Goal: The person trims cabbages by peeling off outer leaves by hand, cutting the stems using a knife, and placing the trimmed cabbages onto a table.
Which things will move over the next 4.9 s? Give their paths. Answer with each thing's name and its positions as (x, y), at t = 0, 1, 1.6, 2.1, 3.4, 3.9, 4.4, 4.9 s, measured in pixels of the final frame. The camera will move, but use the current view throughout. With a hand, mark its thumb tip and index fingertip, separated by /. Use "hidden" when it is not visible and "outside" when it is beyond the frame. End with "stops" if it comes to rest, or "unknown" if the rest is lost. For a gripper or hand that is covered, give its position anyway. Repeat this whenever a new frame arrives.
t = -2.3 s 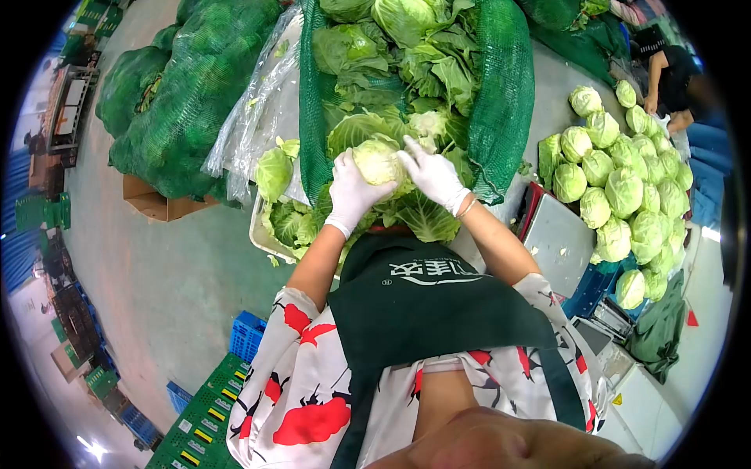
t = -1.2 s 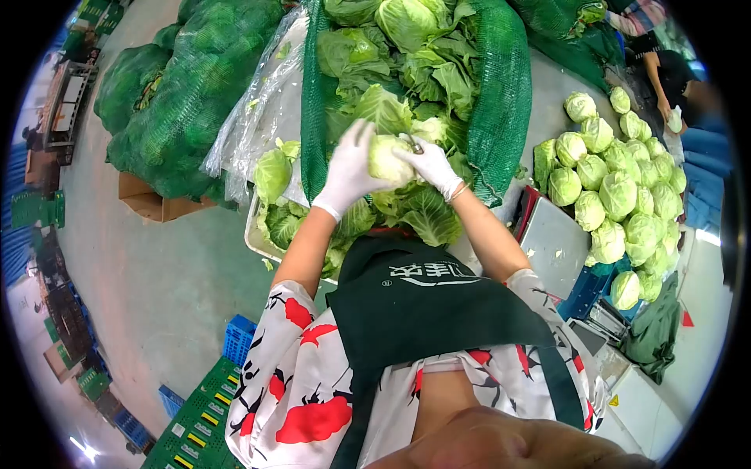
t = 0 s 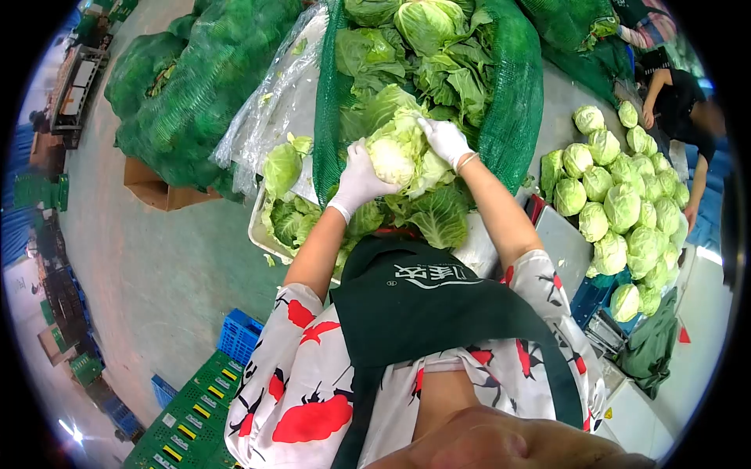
pale green cabbage: (391, 159) (381, 164) (377, 157) (376, 162) (367, 160) (367, 157) (367, 150) (363, 158)
knife with wooden handle: hidden (427, 140) (417, 128) (408, 118) (374, 159) (360, 174) (350, 157) hidden
left hand: (398, 186)/(360, 138) (391, 187)/(345, 150) (392, 179)/(356, 144) (385, 189)/(348, 147) (342, 157)/(372, 157) (343, 156)/(374, 146) (342, 154)/(376, 149) (339, 157)/(361, 156)
right hand: (418, 121)/(419, 120) (425, 157)/(444, 143) (383, 154)/(390, 127) (387, 145)/(427, 124) (387, 180)/(394, 156) (372, 188)/(381, 152) (363, 170)/(369, 138) (425, 103)/(425, 91)

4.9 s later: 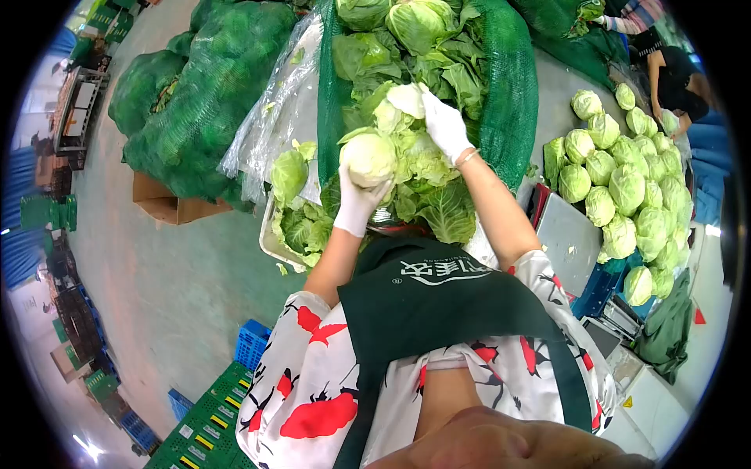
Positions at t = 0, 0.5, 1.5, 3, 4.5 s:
pale green cabbage: (367, 158) (356, 157) (374, 170) (617, 112) (611, 116)
left hand: (343, 159)/(366, 157) (325, 163)/(355, 144) (342, 173)/(360, 147) (401, 75)/(397, 71) (505, 102)/(487, 67)
right hand: (423, 99)/(422, 89) (385, 151)/(402, 116) (427, 103)/(428, 93) (622, 103)/(621, 119) (523, 106)/(529, 105)

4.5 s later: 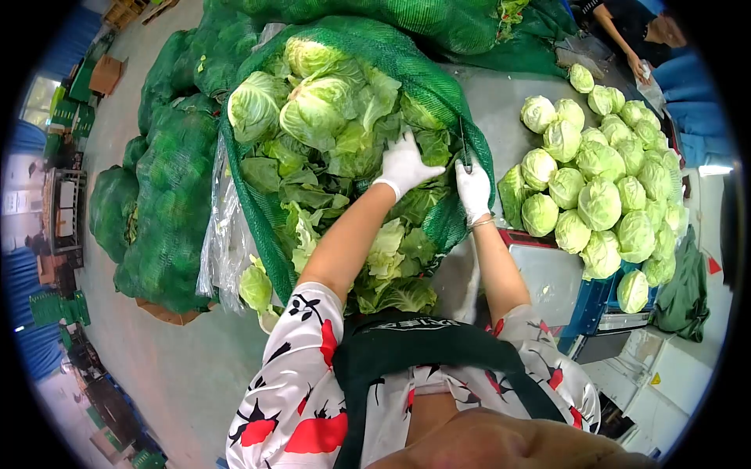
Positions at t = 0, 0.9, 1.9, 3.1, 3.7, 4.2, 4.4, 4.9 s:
green cabbage: (413, 164) (396, 232) (353, 246) (353, 273) (346, 274) (352, 251) (356, 245) (357, 257)
knife with wooden handle: (465, 151) (423, 254) (385, 246) (390, 246) (377, 266) (371, 228) (357, 246) (405, 198)
left hand: (435, 166)/(407, 130) (400, 245)/(378, 213) (363, 267)/(324, 231) (366, 263)/(344, 231) (345, 291)/(315, 260) (362, 274)/(322, 240) (372, 266)/(322, 233) (362, 280)/(324, 236)
right hand: (458, 161)/(466, 152) (413, 277)/(422, 239) (380, 258)/(388, 251) (381, 254)/(393, 260) (369, 266)/(376, 269) (376, 244)/(380, 233) (369, 259)/(380, 226) (408, 207)/(408, 210)

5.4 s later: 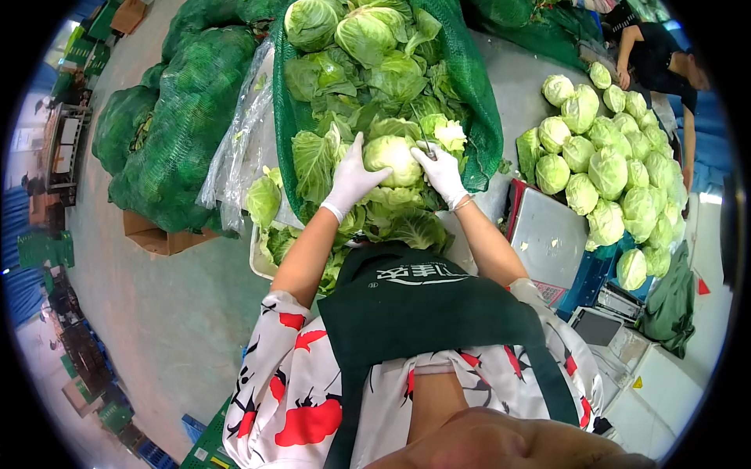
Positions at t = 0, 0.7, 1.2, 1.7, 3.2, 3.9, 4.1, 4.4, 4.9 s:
green cabbage: (392, 161) (391, 157) (388, 157) (380, 147) (337, 175) (358, 155) (341, 172) (343, 182) (340, 174)
knife with wooden handle: (426, 145) hidden hidden (444, 157) hidden (401, 144) (405, 144) (412, 144) (421, 173)
left hand: (393, 175)/(355, 133) (414, 173)/(364, 138) (405, 171)/(360, 138) (372, 169)/(353, 117) (349, 200)/(308, 158) (330, 191)/(336, 138) (305, 178)/(342, 151) (304, 184)/(323, 160) (321, 196)/(315, 151)
right hand: (413, 155)/(419, 147) (410, 150)/(416, 130) (404, 140)/(412, 131) (443, 126)/(420, 139) (366, 140)/(363, 135) (399, 148)/(378, 145) (387, 176)/(378, 137) (390, 168)/(383, 140) (383, 185)/(387, 177)

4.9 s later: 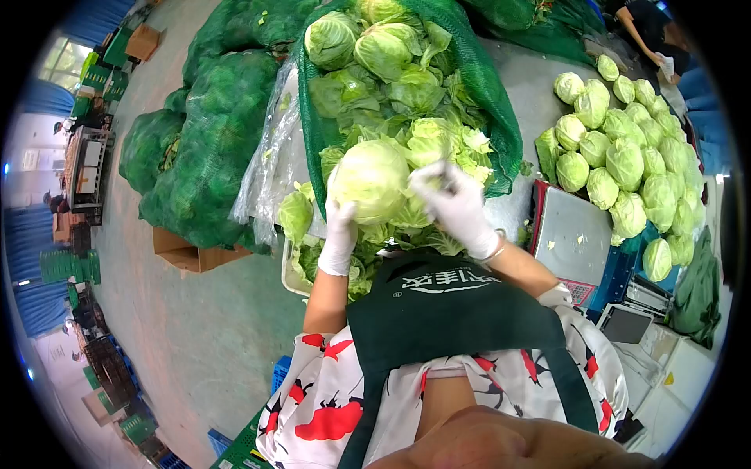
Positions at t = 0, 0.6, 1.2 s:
green cabbage: (371, 182) (368, 184) (505, 102)
knife with wooden handle: (446, 174) (500, 126) (538, 93)
left hand: (354, 202)/(345, 162) (333, 187)/(366, 160) (414, 122)/(450, 142)
right hand: (412, 187)/(415, 180) (420, 196)/(422, 130) (529, 101)/(519, 106)

